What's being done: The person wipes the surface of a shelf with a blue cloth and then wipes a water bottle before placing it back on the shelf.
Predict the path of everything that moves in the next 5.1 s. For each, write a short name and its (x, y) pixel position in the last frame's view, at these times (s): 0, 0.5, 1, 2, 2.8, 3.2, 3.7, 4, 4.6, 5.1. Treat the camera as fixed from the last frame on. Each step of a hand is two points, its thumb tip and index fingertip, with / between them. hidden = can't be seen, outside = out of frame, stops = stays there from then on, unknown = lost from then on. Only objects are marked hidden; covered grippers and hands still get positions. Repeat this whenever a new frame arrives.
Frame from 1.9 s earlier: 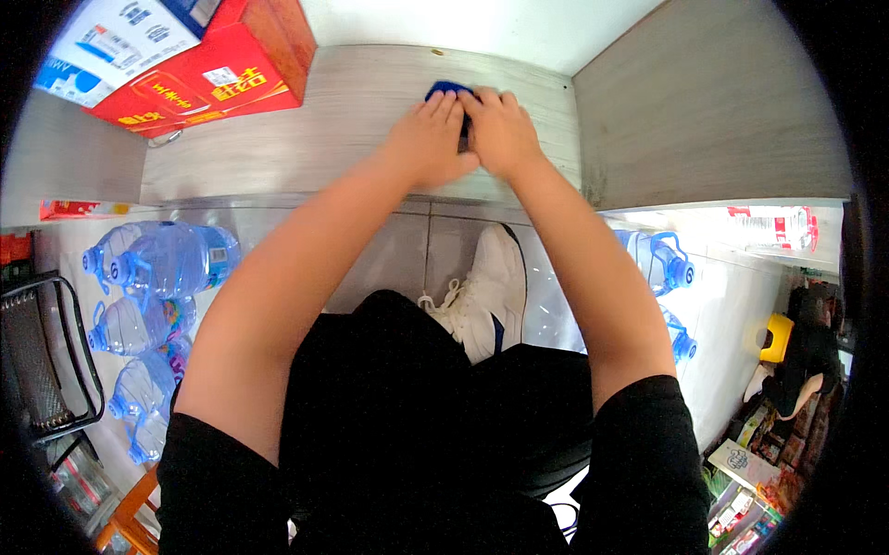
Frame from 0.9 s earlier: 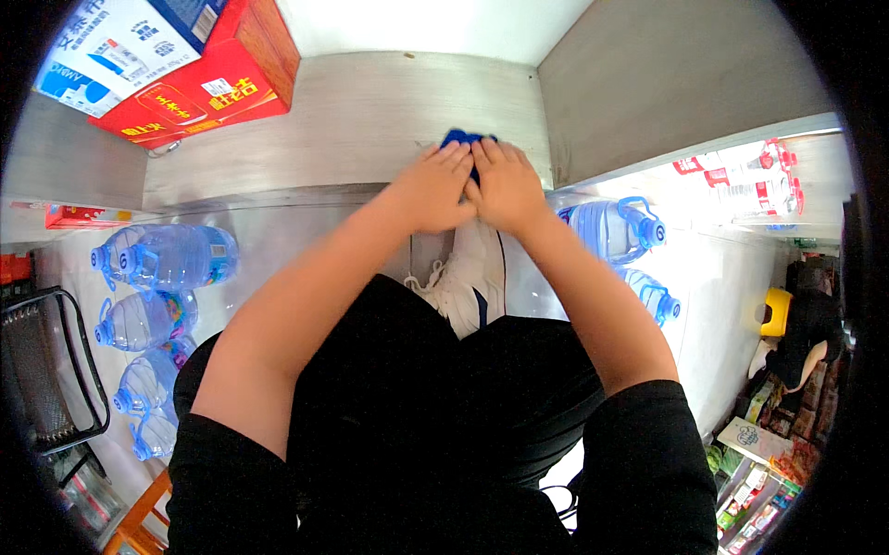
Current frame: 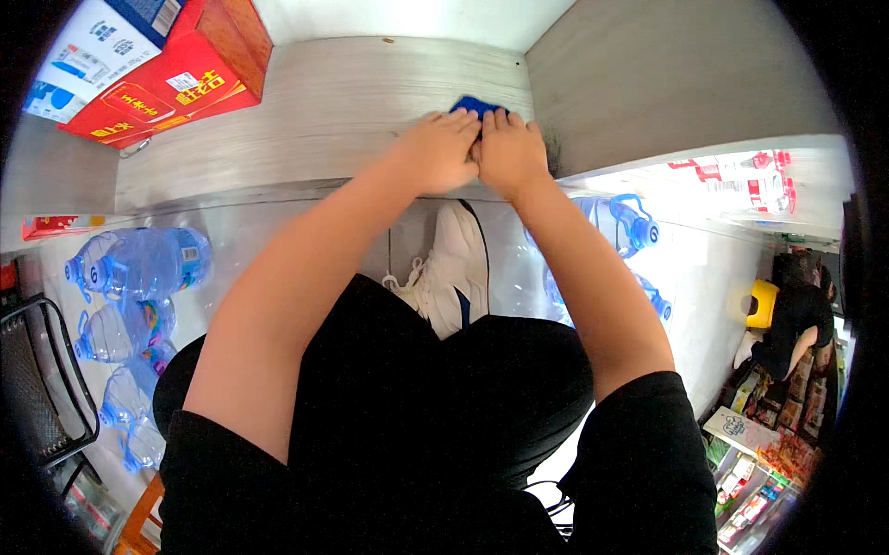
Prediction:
blue cloth: (478, 110) (499, 93) (495, 72) (503, 73) (509, 114) (508, 83) (506, 167) (487, 108) (487, 166) (517, 190)
left hand: (474, 157)/(474, 114) (490, 108)/(493, 93) (488, 86)/(487, 73) (493, 94)/(495, 72) (497, 139)/(501, 119) (502, 99)/(500, 81) (498, 205)/(503, 167) (482, 139)/(483, 107) (469, 202)/(479, 164) (473, 191)/(478, 122)
right hand: (479, 139)/(493, 121) (489, 120)/(503, 105) (490, 96)/(506, 80) (490, 103)/(506, 94) (501, 138)/(515, 128) (503, 107)/(512, 99) (513, 189)/(519, 174) (495, 131)/(501, 118) (498, 182)/(490, 148) (545, 173)/(524, 149)

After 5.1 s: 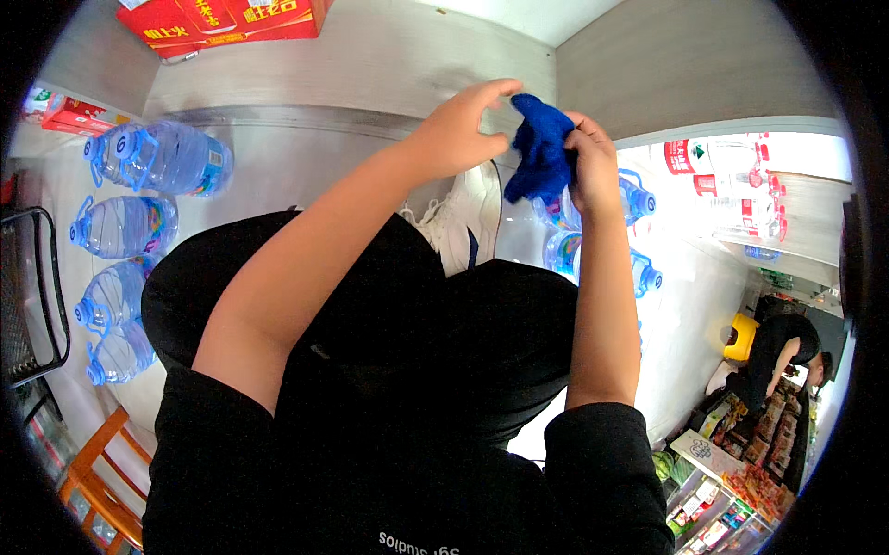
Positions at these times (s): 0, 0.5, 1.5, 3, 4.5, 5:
blue cloth: (539, 148) (510, 140) (535, 97) (401, 56) (328, 142) (445, 149)
left hand: (504, 136)/(517, 82) (504, 120)/(496, 113) (511, 132)/(508, 106) (461, 102)/(448, 60) (280, 106)/(290, 101) (419, 141)/(390, 159)
right hand: (565, 138)/(550, 115) (526, 133)/(521, 111) (535, 98)/(555, 65) (401, 89)/(403, 56) (343, 129)/(324, 110) (503, 120)/(446, 96)

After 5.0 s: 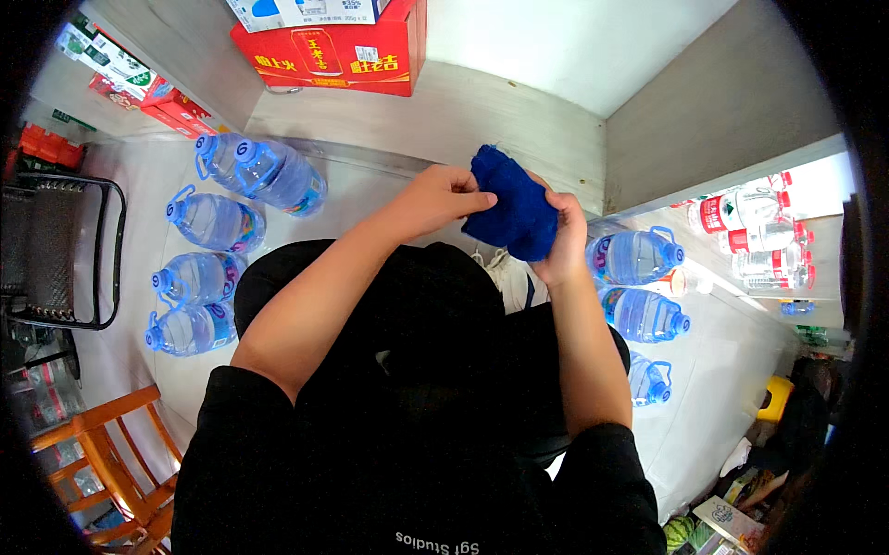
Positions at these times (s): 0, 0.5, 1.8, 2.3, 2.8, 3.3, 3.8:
blue cloth: (511, 204) (477, 192) (531, 189) (537, 201) (510, 213) (461, 187) (503, 198)
left hand: (492, 196)/(469, 208) (462, 151)/(463, 159) (478, 149)/(463, 140) (485, 176)/(476, 162) (491, 189)/(498, 187) (452, 142)/(478, 150) (507, 219)/(541, 170)
right hand: (556, 182)/(513, 162) (494, 216)/(496, 160) (569, 164)/(553, 177) (605, 165)/(562, 152) (577, 167)/(553, 174) (481, 215)/(468, 218) (545, 183)/(499, 167)

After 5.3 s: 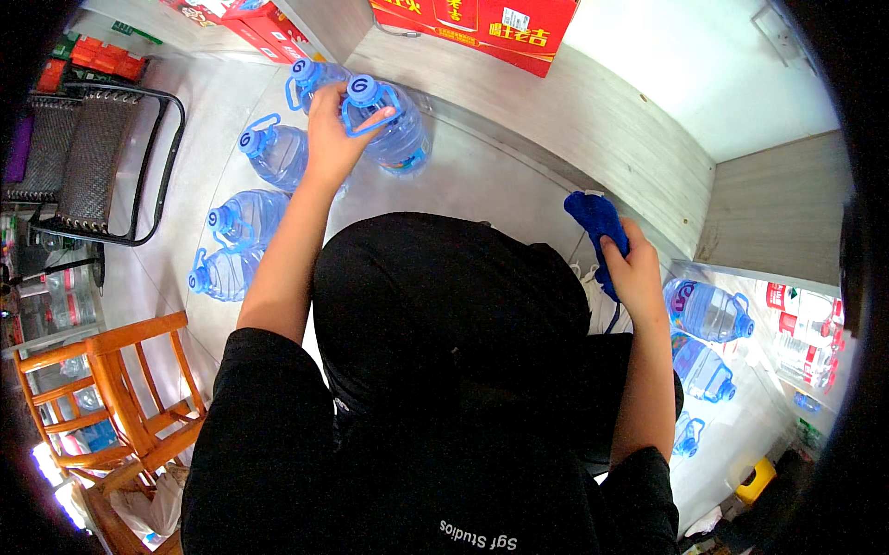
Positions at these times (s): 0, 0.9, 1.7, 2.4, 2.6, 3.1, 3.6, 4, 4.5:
blue cloth: (600, 233) (486, 186) (440, 172) (697, 332) (680, 315) (739, 302) (705, 167) (674, 244) (637, 336)
large clear water bottle with blue cap: (388, 125) (389, 126) (409, 114) (662, 262) (638, 265) (634, 224) (638, 237) (636, 239) (640, 222)
left hand: (390, 111)/(355, 81) (392, 135)/(349, 102) (422, 152)/(387, 109) (615, 216)/(622, 217) (606, 215)/(629, 227) (606, 197)/(620, 190) (627, 207)/(643, 214) (620, 211)/(645, 203) (610, 198)/(646, 200)
right hand: (607, 237)/(612, 220) (484, 153)/(491, 125) (392, 143)/(425, 74) (749, 291)/(721, 199) (724, 255)/(682, 201) (801, 284)/(784, 250) (685, 178)/(714, 144) (650, 271)/(689, 248) (606, 361)/(652, 342)

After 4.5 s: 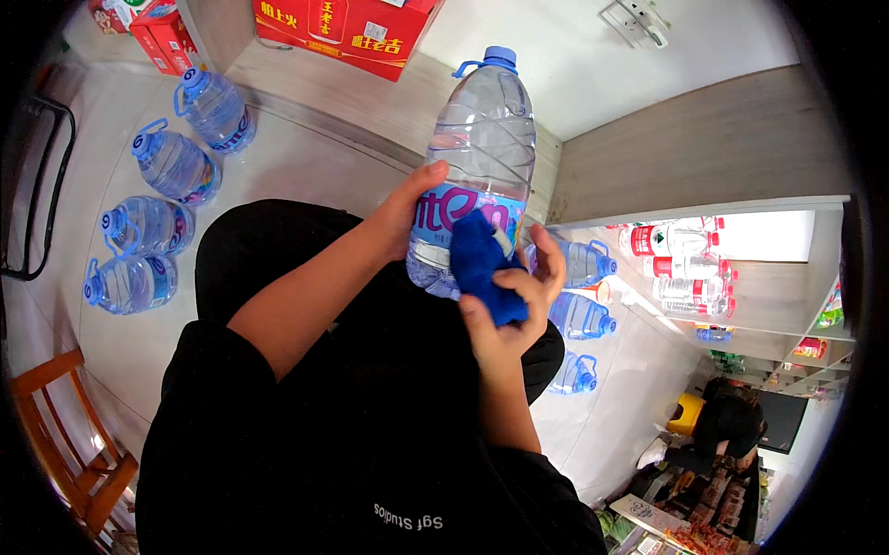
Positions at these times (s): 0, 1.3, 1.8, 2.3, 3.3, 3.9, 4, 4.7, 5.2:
blue cloth: (486, 265) (513, 222) (571, 157) (550, 189) (513, 244) (541, 136) (498, 144) (490, 255) (450, 317)
large clear water bottle with blue cap: (475, 178) (483, 205) (493, 237) (478, 199) (474, 188) (479, 225) (471, 221) (457, 192) (461, 195)
left hand: (443, 156)/(482, 164) (476, 198)/(486, 169) (482, 223)/(497, 190) (453, 193)/(476, 168) (480, 175)/(457, 142) (485, 176)/(482, 170) (472, 167)/(485, 167) (410, 120)/(459, 142) (407, 122)/(466, 132)
right hand: (463, 291)/(503, 269) (493, 240)/(546, 197) (577, 166)/(599, 142) (528, 234)/(494, 206) (445, 265)/(520, 218) (552, 161)/(554, 127) (501, 169)/(498, 135) (475, 290)/(483, 256) (547, 252)/(499, 216)

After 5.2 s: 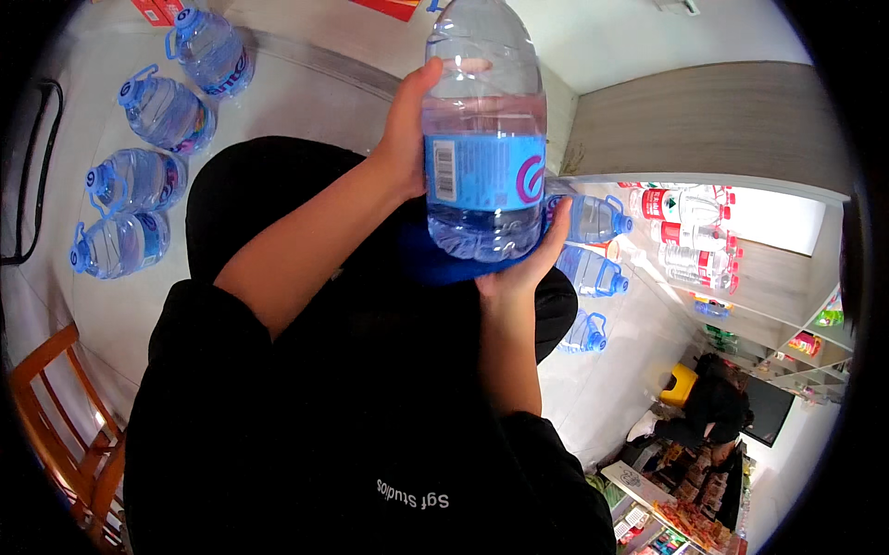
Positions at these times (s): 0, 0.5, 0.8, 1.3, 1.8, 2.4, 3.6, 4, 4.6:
blue cloth: (465, 264) (556, 214) (537, 214) (553, 85) (490, 200) (435, 286) (501, 123) (535, 217) (428, 286)
large clear water bottle with blue cap: (483, 132) (505, 135) (492, 139) (494, 176) (484, 126) (487, 147) (476, 166) (479, 132) (490, 140)
left hand: (431, 47)/(490, 66) (470, 66)/(491, 83) (471, 66)/(503, 96) (503, 108)/(525, 116) (442, 63)/(491, 90) (431, 59)/(507, 83) (462, 78)/(505, 93) (433, 48)/(479, 61) (422, 43)/(485, 61)
right hand: (572, 200)/(521, 159) (504, 241)/(554, 181) (471, 247)/(543, 186) (538, 110)/(550, 67) (463, 243)/(470, 202) (556, 243)/(497, 195) (465, 186)/(483, 113) (479, 256)/(529, 191) (558, 250)/(507, 197)

